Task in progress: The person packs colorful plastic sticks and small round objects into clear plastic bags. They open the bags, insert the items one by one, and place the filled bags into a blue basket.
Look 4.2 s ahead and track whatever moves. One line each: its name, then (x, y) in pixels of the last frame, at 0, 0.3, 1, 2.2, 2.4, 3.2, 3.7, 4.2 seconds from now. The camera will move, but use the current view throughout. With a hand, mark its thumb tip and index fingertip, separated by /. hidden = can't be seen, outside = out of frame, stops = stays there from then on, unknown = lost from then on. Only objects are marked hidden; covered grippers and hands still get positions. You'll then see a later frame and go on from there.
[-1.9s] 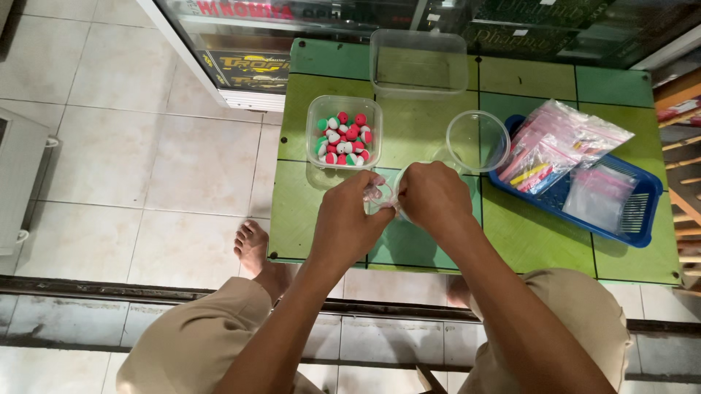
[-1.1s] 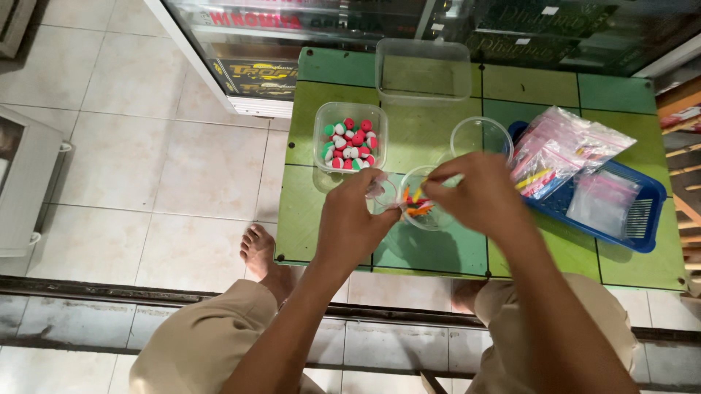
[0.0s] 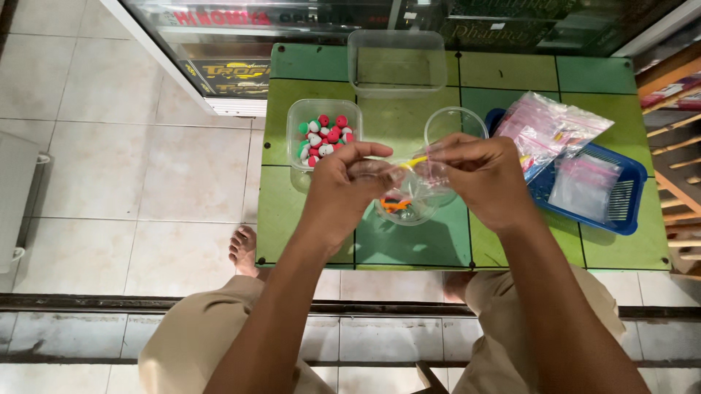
clear zip bag: (407, 178) (399, 180) (344, 162) (367, 158) (367, 160) (407, 159) (410, 169) (382, 157)
yellow plastic stick: (412, 163) (372, 170) (319, 170) (334, 168) (337, 168) (378, 159) (389, 161) (350, 157)
orange plastic stick: hidden hidden hidden (390, 191) (412, 169) (419, 161) (380, 176) (347, 169)
left hand: (398, 181)/(389, 153) (391, 176)/(386, 161) (338, 165)/(329, 153) (353, 164)/(346, 152) (357, 163)/(347, 151) (402, 160)/(391, 146) (414, 168)/(396, 145) (376, 160)/(358, 144)
right hand: (427, 173)/(422, 157) (409, 182)/(406, 180) (392, 191)/(403, 194) (401, 190)/(399, 187) (437, 163)/(434, 153) (441, 163)/(442, 145) (426, 172)/(429, 154) (436, 192)/(426, 186)

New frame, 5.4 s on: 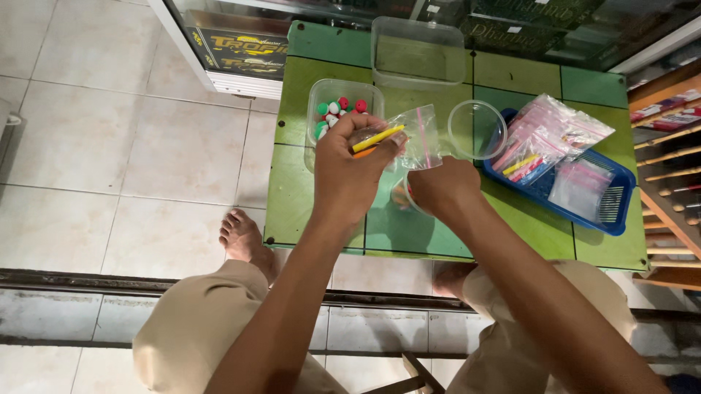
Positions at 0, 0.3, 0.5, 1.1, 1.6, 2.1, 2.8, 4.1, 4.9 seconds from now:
clear zip bag: (407, 140) (418, 149) (415, 153) (425, 156) (412, 147) (422, 132) (446, 155) (395, 146) (403, 138)
yellow plastic stick: (377, 138) (387, 144) (386, 149) (392, 157) (382, 152) (387, 134) (426, 146) (369, 141) (377, 132)
orange plastic stick: (367, 151) (376, 156) (376, 157) (377, 160) (377, 162) (382, 145) (417, 155) (368, 148) (377, 140)
orange plastic stick: hidden hidden hidden hidden (418, 167) (475, 128) (447, 156) (380, 155) (388, 146)
clear plastic cup of sticks: (421, 188) (419, 187) (411, 177) (424, 176) (412, 173) stops
left hand: (403, 139)/(388, 126) (412, 147)/(396, 130) (409, 149)/(395, 138) (415, 157)/(404, 143) (404, 150)/(393, 139) (415, 134)/(398, 122) (448, 150)/(431, 126) (391, 148)/(362, 116) (398, 142)/(368, 107)
right hand: (417, 189)/(420, 189) (413, 185)/(423, 181) (415, 164)/(424, 171) (423, 172)/(426, 173) (432, 180)/(437, 171) (510, 132)/(503, 121) (463, 166)/(463, 149) (424, 182)/(424, 185) (438, 169)/(438, 170)

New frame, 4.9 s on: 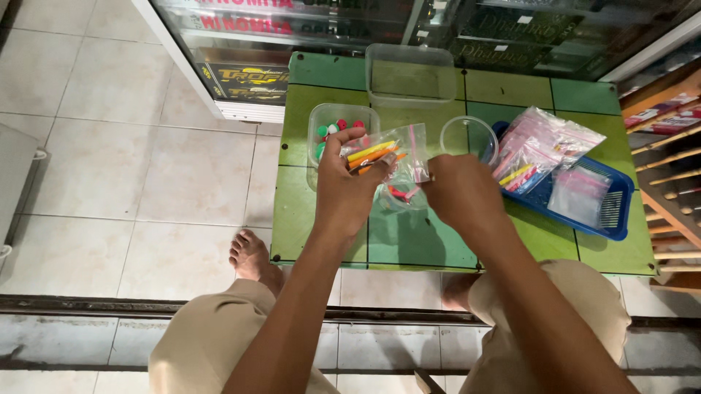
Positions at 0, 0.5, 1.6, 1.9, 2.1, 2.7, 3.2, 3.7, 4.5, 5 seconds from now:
clear zip bag: (394, 155) (407, 150) (422, 147) (435, 135) (437, 137) (442, 148) (452, 146) (467, 158) (475, 172) (482, 180)
yellow plastic stick: (370, 151) (381, 146) (398, 145) (422, 132) (425, 137) (425, 153) (434, 152) (453, 166) (461, 177) (469, 183)
orange plastic stick: (370, 159) (384, 153) (403, 151) (425, 138) (429, 143) (428, 159) (445, 153) (460, 166) (466, 177) (475, 183)
orange plastic stick: (381, 164) (393, 160) (409, 155) (429, 144) (433, 148) (432, 164) (451, 153) (472, 166) (477, 179) (485, 185)
pink plastic stick: (416, 189) (463, 146) (429, 164) (449, 147) (440, 152) (447, 157) (453, 161) (478, 166) (483, 180) (491, 187)
left hand: (389, 160)/(361, 129) (402, 157)/(373, 128) (420, 149)/(381, 120) (437, 163)/(404, 124) (445, 168)/(408, 123) (456, 170)/(424, 140) (449, 160)/(427, 142) (479, 186)/(460, 154) (477, 200)/(467, 162) (485, 206)/(473, 170)
right hand: (432, 183)/(433, 184) (494, 137)/(490, 133) (442, 173)/(446, 149) (465, 152)/(471, 131) (467, 155)/(470, 140) (471, 167)/(482, 112) (480, 159)/(497, 108) (497, 149)/(512, 109) (501, 156)/(516, 114) (497, 163)/(516, 115)

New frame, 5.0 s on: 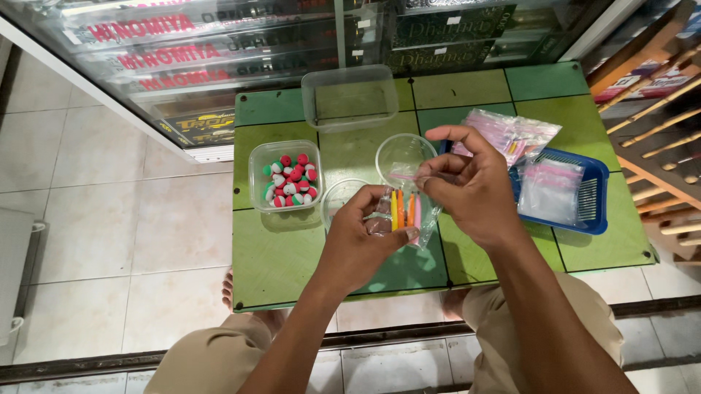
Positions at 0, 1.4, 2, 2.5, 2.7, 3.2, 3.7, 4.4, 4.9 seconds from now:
clear zip bag: (409, 204) (461, 224) (483, 229) (553, 184) (581, 154) (519, 149) (530, 147) stops
yellow plastic stick: (394, 210) (449, 225) (469, 230) (543, 183) (573, 153) (513, 155) (517, 160) stops
orange plastic stick: (400, 209) (454, 225) (473, 230) (545, 187) (574, 157) (516, 156) (521, 160) stops
orange plastic stick: (411, 210) (465, 230) (484, 232) (552, 191) (581, 160) (523, 157) stops
pink plastic stick: (417, 211) (473, 234) (491, 240) (555, 196) (549, 188) (537, 171) (528, 158) stops
clear zip bag: hidden hidden hidden hidden hidden (573, 192) (573, 192) (554, 190) (614, 178)
left hand: (413, 232)/(400, 194) (456, 251)/(451, 211) (475, 253)/(474, 216) (487, 253)/(467, 212) (494, 255)/(492, 226) (526, 233)/(531, 207) (525, 228)/(526, 212) (526, 225)/(526, 212) (546, 179)/(519, 156)
right hand: (420, 184)/(430, 132) (468, 195)/(472, 135) (482, 199)/(485, 164) (577, 191)/(572, 178) (595, 171)/(594, 160) (528, 155)/(527, 148) (570, 172)/(567, 165) (547, 200)/(541, 194) (584, 195)/(579, 184)

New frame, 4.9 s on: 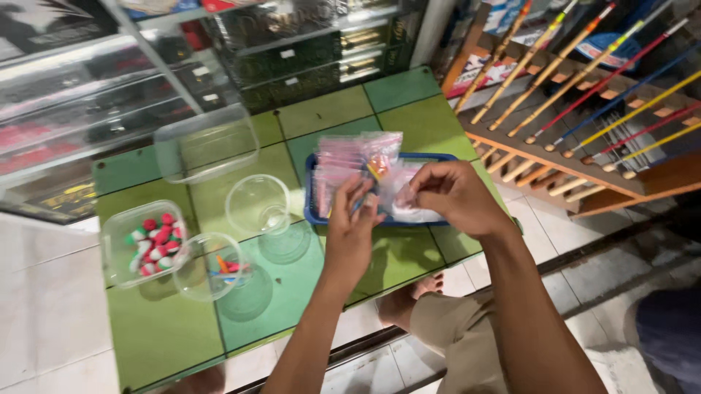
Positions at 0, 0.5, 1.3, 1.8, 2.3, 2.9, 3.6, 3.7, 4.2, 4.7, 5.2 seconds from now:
clear zip bag: (403, 193) (240, 281) (149, 362) (149, 363) (168, 377) (151, 359) (138, 334) (145, 331) (144, 330) (141, 332) (153, 308)
left hand: (371, 197)/(357, 176) (249, 266)/(234, 241) (185, 329)/(174, 308) (191, 322)/(186, 321) (188, 327)/(186, 325) (182, 327)/(184, 329) (162, 311)/(146, 287) (163, 310)/(148, 291) (161, 311)/(146, 300) (156, 311)/(138, 301) (164, 315)/(134, 277)
right hand: (409, 204)/(401, 196) (289, 268)/(280, 232) (209, 297)/(208, 280) (205, 327)/(207, 333) (206, 322)/(221, 324) (213, 322)/(198, 324) (217, 302)/(197, 299) (224, 296)/(203, 295) (225, 294)/(208, 284) (206, 316)/(202, 281) (221, 278)/(214, 266)

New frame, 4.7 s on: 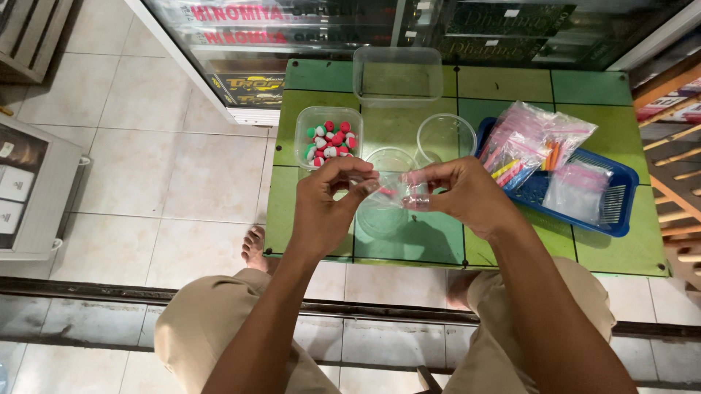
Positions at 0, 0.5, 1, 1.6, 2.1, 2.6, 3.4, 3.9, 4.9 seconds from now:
clear zip bag: (394, 189) (400, 176) (399, 177) (390, 177) (388, 178) (383, 181) (378, 192) (350, 179) (358, 182)
left hand: (377, 184)/(371, 169) (373, 192)/(361, 152) (370, 188)/(358, 146) (360, 184)/(359, 149) (366, 183)/(357, 142) (367, 186)/(363, 148) (382, 207)/(376, 167) (356, 190)/(349, 153) (356, 195)/(348, 160)
right hand: (403, 207)/(403, 179) (420, 183)/(417, 171) (417, 191)/(413, 172) (409, 190)/(410, 170) (408, 188)/(402, 176) (397, 200)/(401, 173) (395, 187)/(387, 175) (395, 179)/(391, 188) (387, 168)/(370, 169)

